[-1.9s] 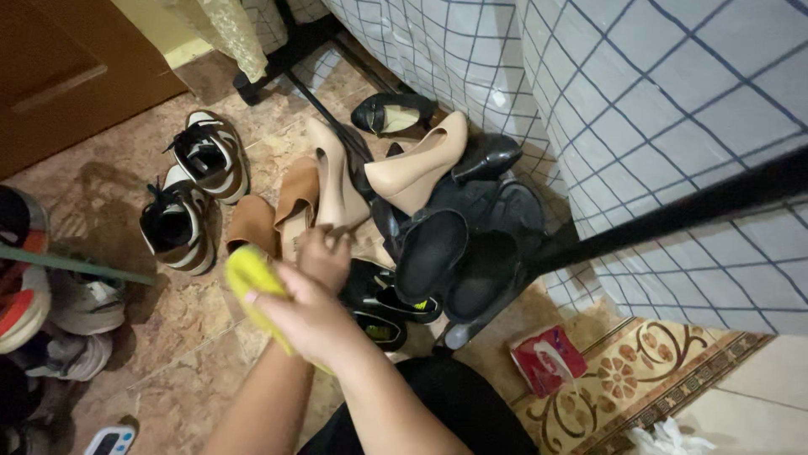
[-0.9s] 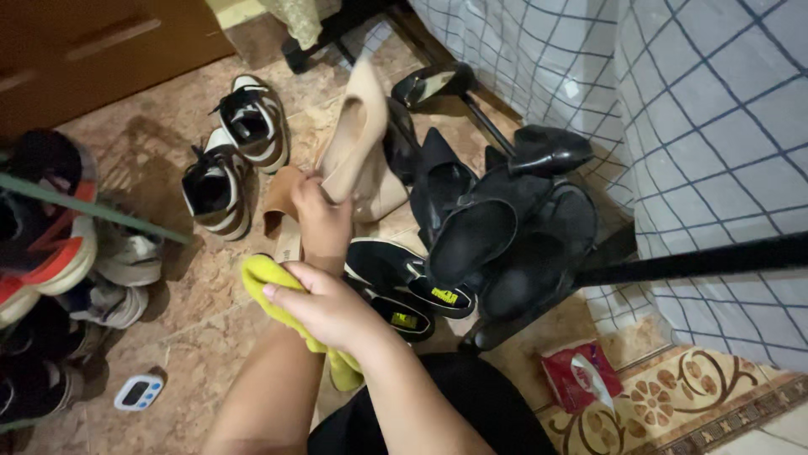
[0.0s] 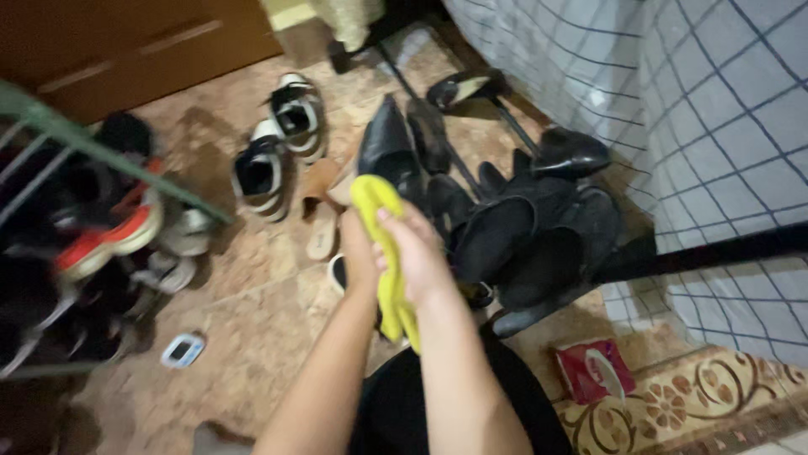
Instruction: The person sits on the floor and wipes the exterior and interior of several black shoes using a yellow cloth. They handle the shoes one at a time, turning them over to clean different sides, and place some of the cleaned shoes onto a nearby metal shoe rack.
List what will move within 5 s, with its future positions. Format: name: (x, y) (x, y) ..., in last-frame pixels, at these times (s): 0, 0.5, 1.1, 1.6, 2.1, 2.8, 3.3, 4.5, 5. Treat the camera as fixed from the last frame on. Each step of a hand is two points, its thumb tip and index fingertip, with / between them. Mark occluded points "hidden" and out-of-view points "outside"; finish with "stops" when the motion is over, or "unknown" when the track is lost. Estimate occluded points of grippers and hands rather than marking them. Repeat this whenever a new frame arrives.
yellow and grey cloth: (384, 246) (349, 363) outside (211, 423) (233, 403) (196, 423) outside (272, 395) (160, 443)
black pointed slingback shoe: (389, 158) outside outside outside outside outside outside outside outside
left hand: (377, 220)/(378, 221) (277, 442)/(273, 436) outside (151, 433)/(219, 389) (213, 384)/(261, 356) (177, 408)/(224, 380) (231, 389)/(278, 366) outside/(116, 402) (159, 410)/(218, 379)
right hand: (384, 215)/(380, 206) (351, 380)/(356, 343) outside/(206, 440) (234, 447)/(228, 421) (204, 444)/(206, 401) outside/(187, 450) (235, 419)/(225, 386) (279, 347)/(270, 339) outside/(186, 454)

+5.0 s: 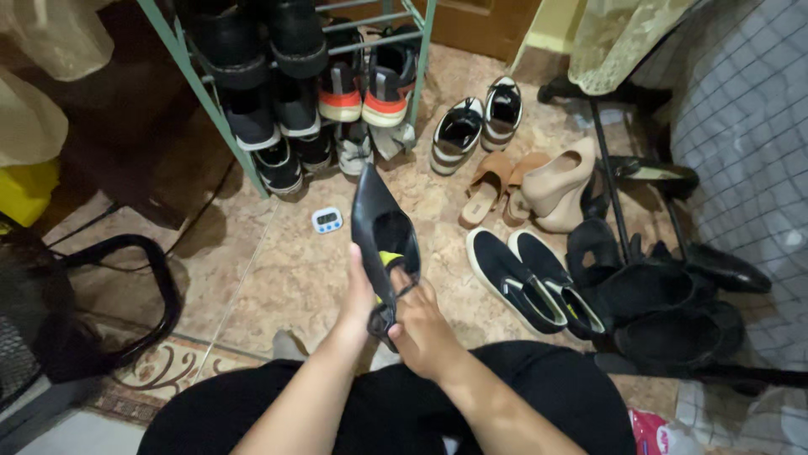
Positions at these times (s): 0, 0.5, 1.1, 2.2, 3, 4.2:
yellow and grey cloth: (391, 265) (369, 297) (371, 323) (394, 305) (506, 267) (491, 265)
black pointed slingback shoe: (381, 243) (363, 240) (349, 241) (349, 222) (425, 254) (453, 284)
left hand: (351, 247)/(393, 255) (323, 248)/(367, 241) (311, 250)/(356, 249) (337, 234)/(369, 240) (397, 266)/(412, 278) (424, 294)/(428, 320)
right hand: (387, 327)/(390, 287) (367, 346)/(366, 289) (357, 342)/(361, 285) (406, 304)/(395, 275) (470, 277)/(469, 255) (523, 235)/(512, 222)

